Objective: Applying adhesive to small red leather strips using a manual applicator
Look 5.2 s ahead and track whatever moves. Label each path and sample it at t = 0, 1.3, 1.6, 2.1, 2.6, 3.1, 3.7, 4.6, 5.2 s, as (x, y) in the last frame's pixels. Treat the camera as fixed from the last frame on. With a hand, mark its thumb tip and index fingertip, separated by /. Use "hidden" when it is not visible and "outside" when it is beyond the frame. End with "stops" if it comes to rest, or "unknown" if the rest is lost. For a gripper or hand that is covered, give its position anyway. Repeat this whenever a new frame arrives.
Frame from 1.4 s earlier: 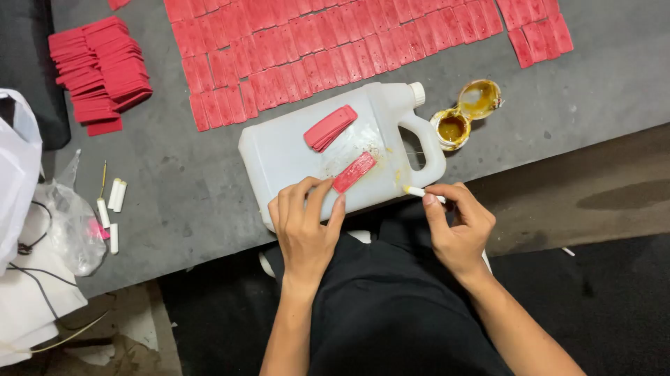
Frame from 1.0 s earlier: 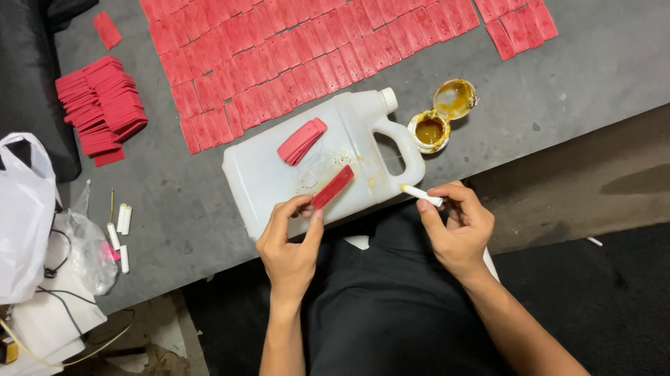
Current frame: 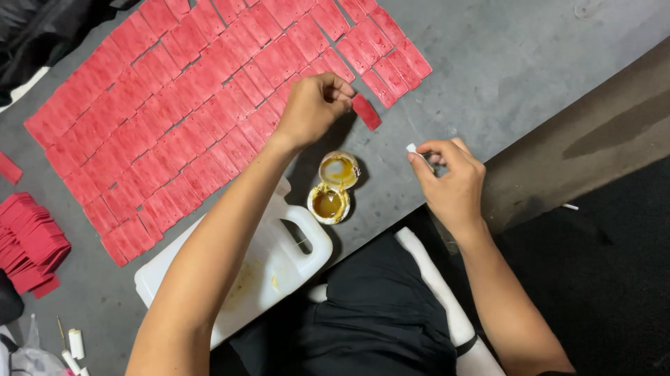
white glue applicator stick: (419, 156) (382, 136) (385, 128) (389, 128) (387, 191) (343, 240) (313, 206) (331, 238) (207, 312)
red leather strip: (365, 111) (363, 105) (366, 100) (368, 97) (357, 97) stops
red leather strip: hidden hidden hidden hidden hidden (181, 253) (221, 287) (223, 283) (218, 291)
left hand: (352, 106)/(353, 98) (341, 110)/(350, 101) (344, 108)/(354, 98) (344, 107)/(354, 98) (228, 171)/(233, 158) (177, 272)/(164, 262) (211, 310)/(190, 294) (207, 309)/(191, 306) (190, 321)/(182, 315)
right hand: (409, 154)/(419, 151) (376, 133)/(375, 129) (380, 126)/(379, 122) (384, 125)/(383, 121) (393, 184)/(394, 170) (347, 236)/(350, 220) (314, 204)/(310, 200) (336, 232)/(334, 228) (209, 312)/(209, 305)

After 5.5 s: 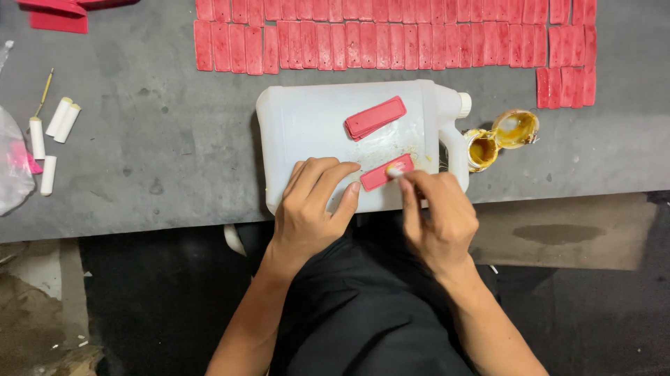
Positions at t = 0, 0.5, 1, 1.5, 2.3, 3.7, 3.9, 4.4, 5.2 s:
white glue applicator stick: (399, 174) (398, 169) (372, 183) (369, 186) (373, 195) (402, 161) (412, 157) (418, 158) (405, 159)
left hand: (357, 178)/(359, 165) (326, 170)/(340, 172) (315, 171)/(332, 167) (315, 173)/(332, 167) (314, 172)/(331, 166) (315, 169)/(332, 165) stops
right hand: (404, 174)/(403, 174) (406, 169)/(404, 169) (383, 181)/(382, 185) (381, 186)/(375, 188) (387, 196)/(379, 202) (411, 158)/(409, 160) (425, 153)/(421, 155) (430, 156)/(426, 159) (419, 158)/(409, 165)

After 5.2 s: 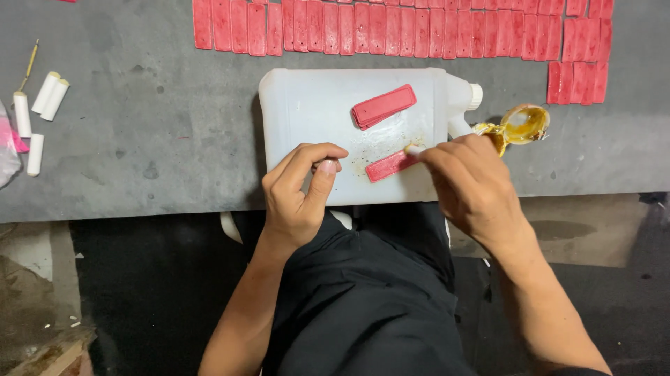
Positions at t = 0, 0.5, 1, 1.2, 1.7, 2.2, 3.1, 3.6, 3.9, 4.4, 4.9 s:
white glue applicator stick: (416, 151) (427, 152) (414, 169) (404, 174) (426, 164) (433, 162) (413, 170) (429, 209) (455, 209) (482, 203) (543, 213)
red leather strip: (393, 164) (393, 164) (393, 164) (393, 164) (393, 164) (393, 164) (393, 164) (393, 164) (398, 166) (421, 172) (603, 115)
left hand: (328, 158)/(345, 155) (329, 156)/(346, 153) (329, 157)/(346, 154) (330, 157)/(346, 154) (329, 157)/(346, 154) (328, 158)/(345, 155) (332, 161)/(346, 157) (380, 185)/(367, 159) (384, 188)/(377, 174) (409, 194)/(415, 184) (609, 111)/(631, 89)
right hand: (431, 151)/(419, 158) (446, 151)/(434, 151) (428, 177)/(419, 177) (418, 181)/(406, 180) (443, 169)/(431, 168) (451, 166)/(438, 165) (428, 178)/(417, 175) (447, 214)/(437, 210) (473, 215)/(464, 210) (500, 207)/(490, 202) (563, 218)/(552, 208)

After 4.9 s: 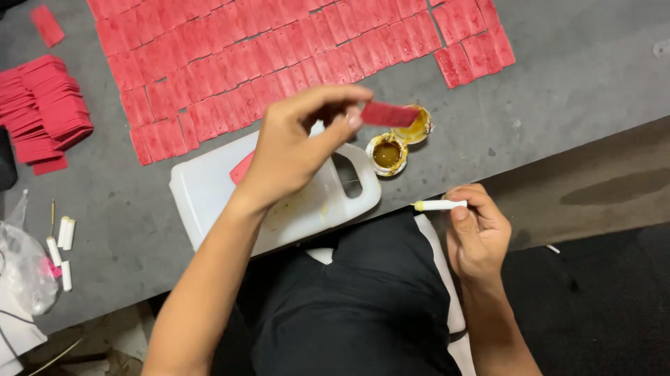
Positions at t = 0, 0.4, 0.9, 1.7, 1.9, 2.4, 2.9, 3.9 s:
white glue applicator stick: (441, 206) (495, 168) (451, 119) (443, 114) (446, 113) (450, 103) (463, 118) (409, 193)
red leather strip: (389, 115) (424, 86) (427, 86) (428, 86) (434, 82) (437, 74) stops
left hand: (363, 119)/(368, 95) (412, 75)/(422, 63) (408, 69)/(421, 64) (413, 88)/(411, 92) (414, 88)/(423, 86) (416, 85)/(427, 82) (414, 76)/(416, 81) (188, 191)/(205, 226)
right hand: (458, 205)/(450, 197) (504, 161)/(527, 156) (445, 114)/(448, 108) (437, 112)/(439, 107) (439, 109)/(442, 104) (444, 99)/(447, 94) (455, 117)/(458, 105) (417, 179)/(423, 173)

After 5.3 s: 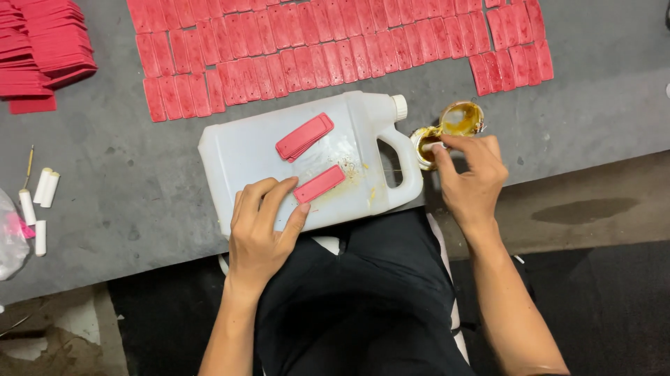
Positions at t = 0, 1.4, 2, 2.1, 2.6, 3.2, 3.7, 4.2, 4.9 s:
white glue applicator stick: (434, 146) (625, 157) (324, 185) (331, 181) (311, 198) (302, 201) (298, 208) (297, 208) (312, 199)
left hand: (308, 200)/(295, 180) (303, 203)/(295, 196) (295, 203)/(287, 192) (289, 204)/(283, 189) (251, 199)/(260, 182) (233, 200)/(253, 182) stops
right hand: (435, 144)/(442, 138) (634, 183)/(641, 165) (333, 189)/(327, 186) (334, 189)/(329, 187) (320, 199)/(316, 196) (312, 200)/(304, 200) (309, 203)/(302, 202) (311, 204)/(305, 205) (320, 202)/(314, 202)

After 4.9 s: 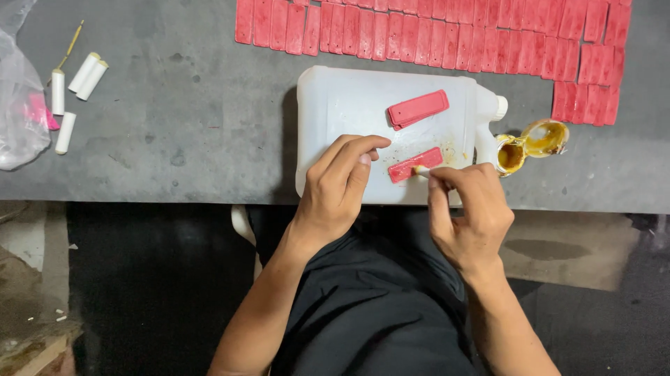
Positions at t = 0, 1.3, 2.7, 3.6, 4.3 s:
white glue applicator stick: (425, 172) (420, 168) (444, 153) (420, 175) (415, 163)
red leather strip: (416, 165) (416, 165) (416, 165) (399, 174) (401, 189)
left hand: (362, 151)/(388, 141) (365, 148)/(389, 138) (373, 152)/(390, 138) stops
right hand: (433, 178)/(427, 176) (436, 170)/(430, 168) (454, 158)/(447, 155) (439, 178)/(431, 175) (431, 167)/(423, 166)

